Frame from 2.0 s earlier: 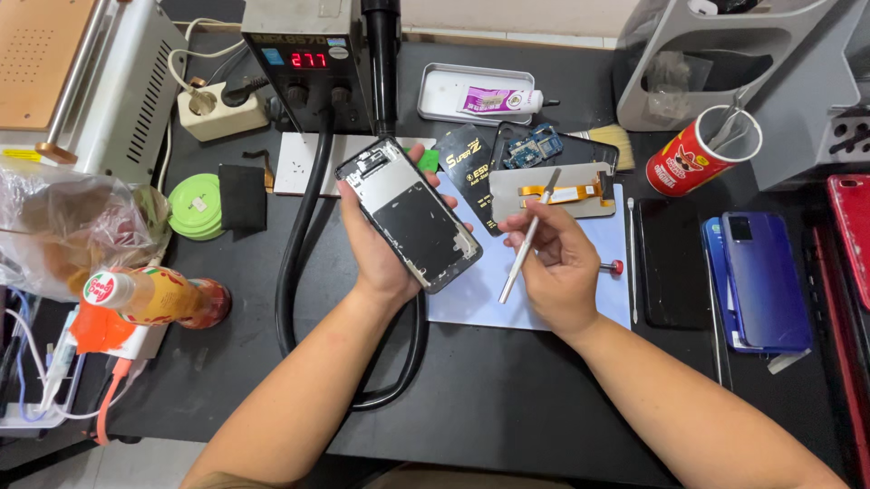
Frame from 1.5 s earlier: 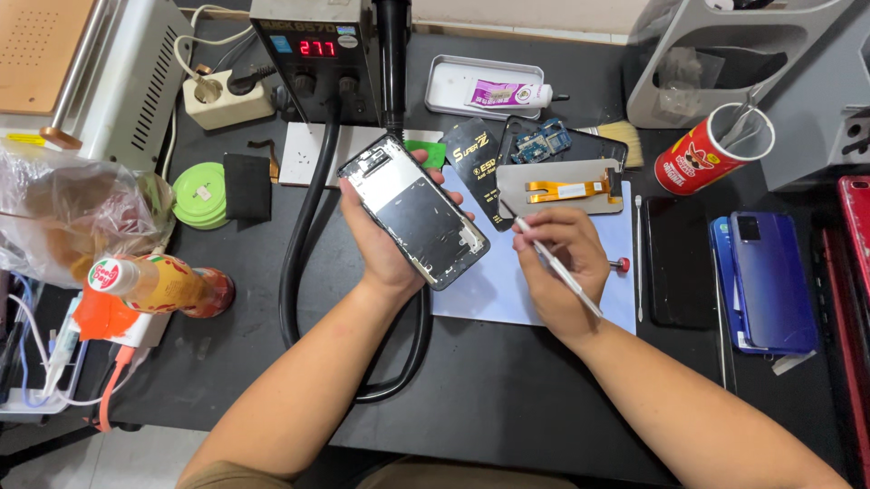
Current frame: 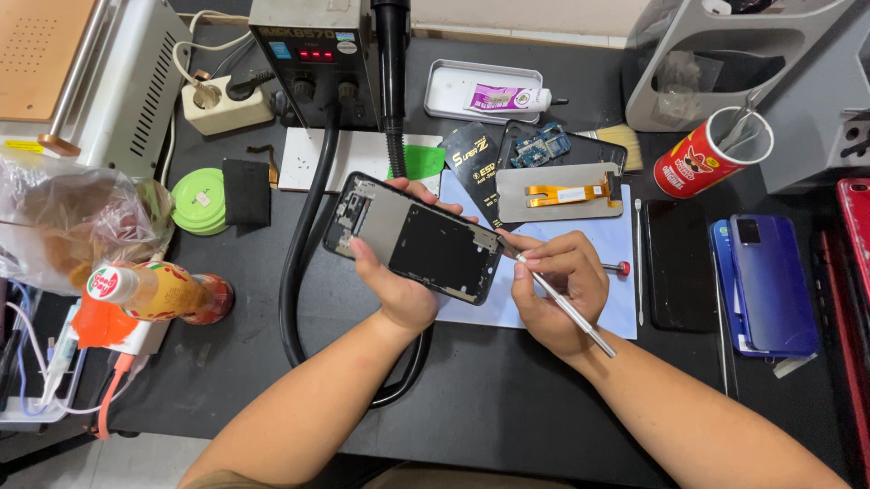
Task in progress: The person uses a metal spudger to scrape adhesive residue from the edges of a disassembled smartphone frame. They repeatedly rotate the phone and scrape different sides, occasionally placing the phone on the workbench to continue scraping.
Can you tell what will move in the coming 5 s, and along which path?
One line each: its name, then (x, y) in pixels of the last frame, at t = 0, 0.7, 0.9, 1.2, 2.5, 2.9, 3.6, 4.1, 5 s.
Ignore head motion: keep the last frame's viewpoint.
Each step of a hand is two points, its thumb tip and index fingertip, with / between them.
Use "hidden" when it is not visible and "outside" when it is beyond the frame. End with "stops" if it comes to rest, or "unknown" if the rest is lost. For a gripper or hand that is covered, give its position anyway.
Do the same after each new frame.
disassembled black smartphone frame: (413, 238) (413, 236) (415, 236) (414, 235) (411, 231) (412, 230) (424, 233) (462, 256) (486, 284)
silver metal spudger: (557, 299) (558, 294) (562, 301) (557, 297) (561, 297) (565, 301) (571, 299) (581, 281) (572, 269)
left hand: (349, 235)/(410, 184) (345, 223)/(409, 181) (344, 220)/(411, 179) (344, 217)/(410, 179) (344, 208)/(414, 174) (344, 210)/(414, 175) (358, 199)/(432, 176) (404, 203)/(499, 205) (472, 234)/(525, 256)
right hand: (515, 264)/(527, 261) (513, 267)/(525, 266) (519, 267)/(533, 266) (512, 269)/(524, 266) (514, 266)/(526, 265) (516, 268)/(529, 266) (529, 264)/(530, 258) (571, 251)/(552, 248) (537, 249)/(559, 257)

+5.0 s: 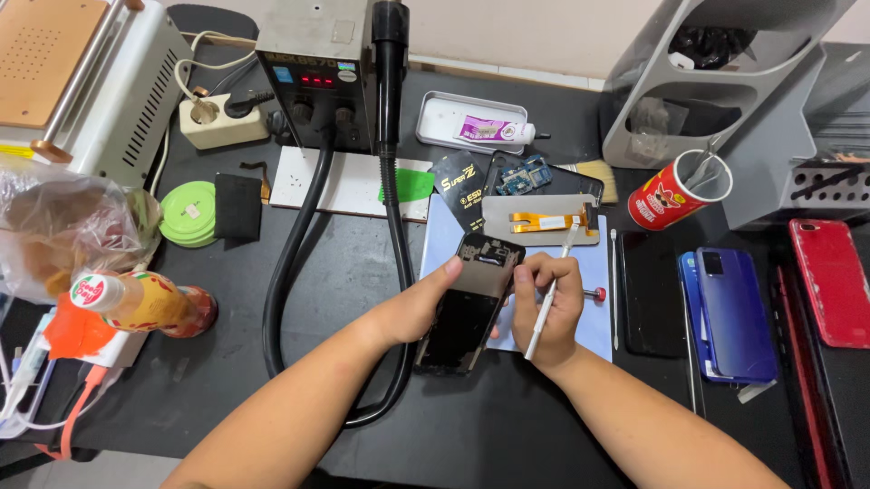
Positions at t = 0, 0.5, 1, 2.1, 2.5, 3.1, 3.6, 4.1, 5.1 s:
disassembled black smartphone frame: (469, 304) (471, 313) (461, 294) (479, 304) (468, 293) (457, 286) (447, 272) (491, 312) (485, 325)
silver metal spudger: (551, 292) (551, 292) (548, 289) (542, 294) (541, 292) (541, 294) (523, 343) (562, 388) (713, 342)
left hand: (457, 256)/(508, 279) (473, 277)/(510, 267) (442, 247)/(491, 264) (475, 287)/(510, 258) (457, 269)/(492, 247) (439, 259)/(477, 245) (472, 274)/(453, 239) (486, 295)/(439, 233) (470, 355)/(499, 328)
right hand: (518, 272)/(538, 280) (523, 274)/(539, 282) (503, 278)/(535, 277) (508, 272)/(532, 282) (501, 276)/(529, 282) (497, 278)/(528, 279) (469, 328)/(510, 336) (521, 349)/(548, 384) (686, 345)/(700, 329)

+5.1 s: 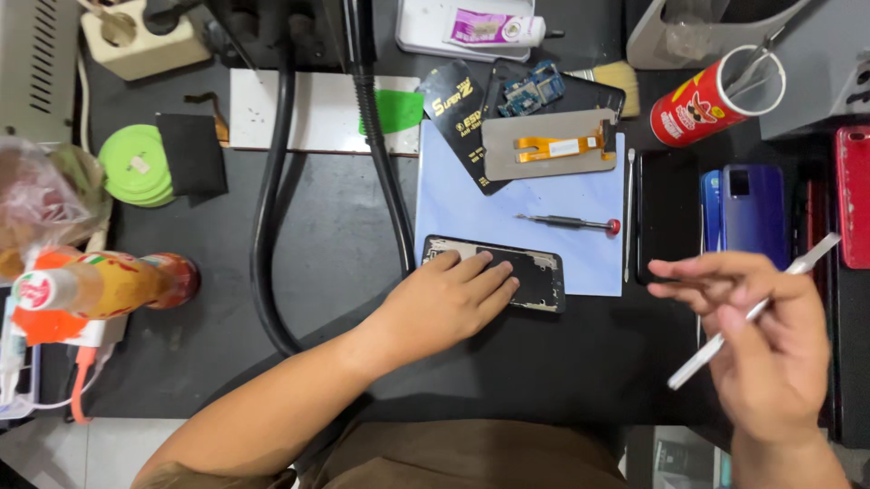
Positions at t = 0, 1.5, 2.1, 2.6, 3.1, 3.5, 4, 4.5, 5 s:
silver metal spudger: (754, 311) (554, 264) (561, 263) (558, 264) (560, 264) (561, 264) (552, 260) (556, 260) (540, 257)
right hand: (721, 311)/(741, 295) (535, 269)/(529, 253) (538, 274)/(532, 251) (538, 277)/(530, 251) (541, 271)/(531, 251) (541, 271)/(533, 252) (536, 276)/(519, 250) (543, 276)/(523, 252) (528, 274)/(508, 248)

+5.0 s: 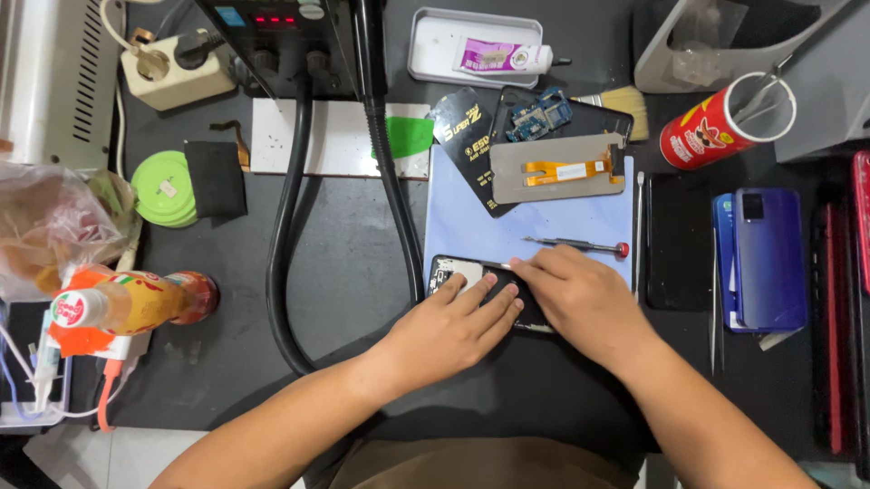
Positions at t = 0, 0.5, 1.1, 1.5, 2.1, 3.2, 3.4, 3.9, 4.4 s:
silver metal spudger: (545, 272) (536, 269) (528, 267) (521, 266) (520, 266) (522, 266) (516, 265) (509, 242) (508, 237)
right hand: (532, 288)/(512, 262) (526, 288)/(505, 260) (517, 288)/(498, 258) (513, 288)/(491, 258) (514, 289)/(488, 255) (513, 285)/(492, 255) (508, 283)/(486, 254) (455, 257)/(488, 254) (453, 257)/(483, 249)

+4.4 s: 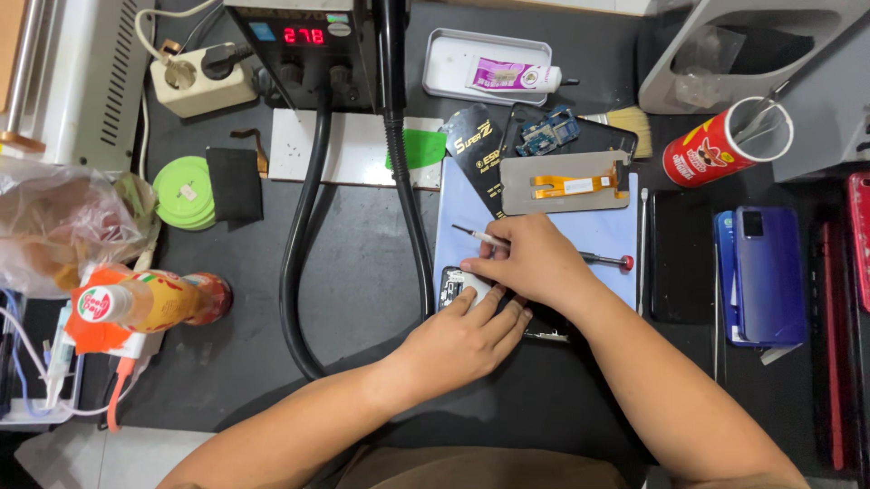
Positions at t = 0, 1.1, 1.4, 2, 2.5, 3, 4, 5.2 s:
silver metal spudger: (517, 249) (525, 261) (587, 290) (596, 287) (566, 282) (556, 278) (530, 275) (528, 261)
right hand: (463, 267)/(492, 260) (491, 269)/(498, 252) (564, 296)/(560, 281) (576, 292)/(568, 276) (552, 294)/(538, 270) (548, 288)/(523, 266) (518, 291)/(499, 267) (494, 264)/(503, 256)

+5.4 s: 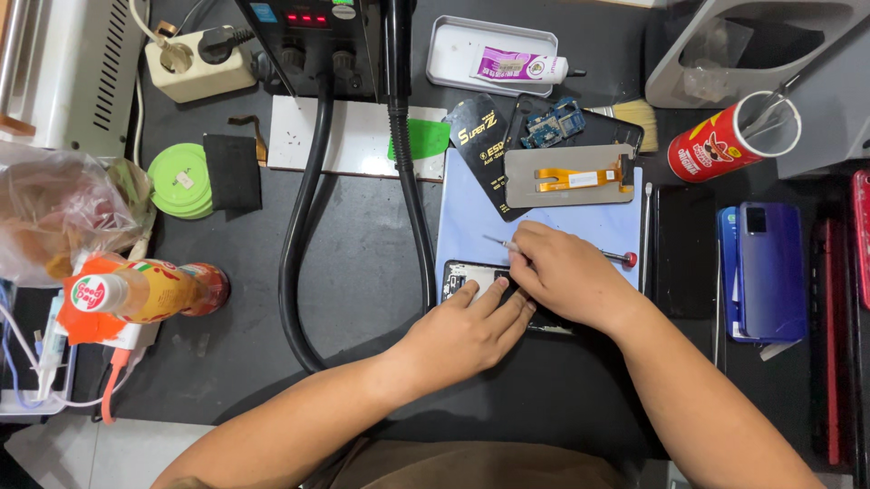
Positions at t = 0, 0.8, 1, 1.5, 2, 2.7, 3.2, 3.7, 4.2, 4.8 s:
silver metal spudger: (545, 255) (524, 257) (516, 256) (540, 243) (552, 210) (529, 211) stops
right hand: (510, 258)/(526, 260) (482, 264)/(495, 259) (479, 262)/(490, 259) (501, 246)/(516, 243) (543, 225)/(537, 209) (538, 337)/(553, 327) (555, 418)/(568, 409) (547, 373)/(559, 362) (539, 330)/(548, 319) (561, 308)/(569, 295)

